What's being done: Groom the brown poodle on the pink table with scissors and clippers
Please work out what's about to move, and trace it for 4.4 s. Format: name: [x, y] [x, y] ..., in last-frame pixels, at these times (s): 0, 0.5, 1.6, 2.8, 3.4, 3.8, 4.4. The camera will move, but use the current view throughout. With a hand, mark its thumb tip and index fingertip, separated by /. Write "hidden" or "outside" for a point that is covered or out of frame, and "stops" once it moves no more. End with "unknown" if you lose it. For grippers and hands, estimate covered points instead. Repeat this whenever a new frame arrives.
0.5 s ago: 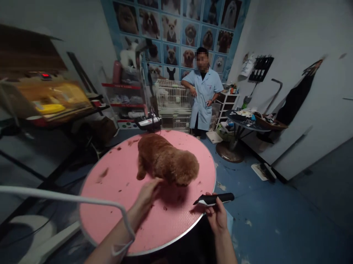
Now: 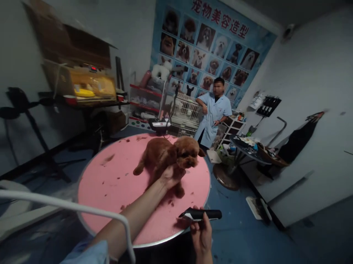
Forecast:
black cordless pet clippers: [201, 214] [193, 204] [183, 162] [173, 179] [199, 163] [192, 156] [191, 166]
brown poodle: [168, 158] [161, 162] [156, 167] [153, 161] [159, 167] [161, 167] [163, 163]
left hand: [181, 162]/[179, 162] [168, 169]/[167, 174] [183, 145]/[178, 149] [179, 144]/[176, 148] [174, 144]/[170, 148] [174, 142]/[169, 148] [171, 141]/[166, 148]
right hand: [202, 212]/[199, 210] [193, 203]/[191, 199] [170, 163]/[173, 165] [168, 180]/[173, 172] [179, 168]/[185, 158] [179, 166]/[182, 158] [183, 168]/[186, 159]

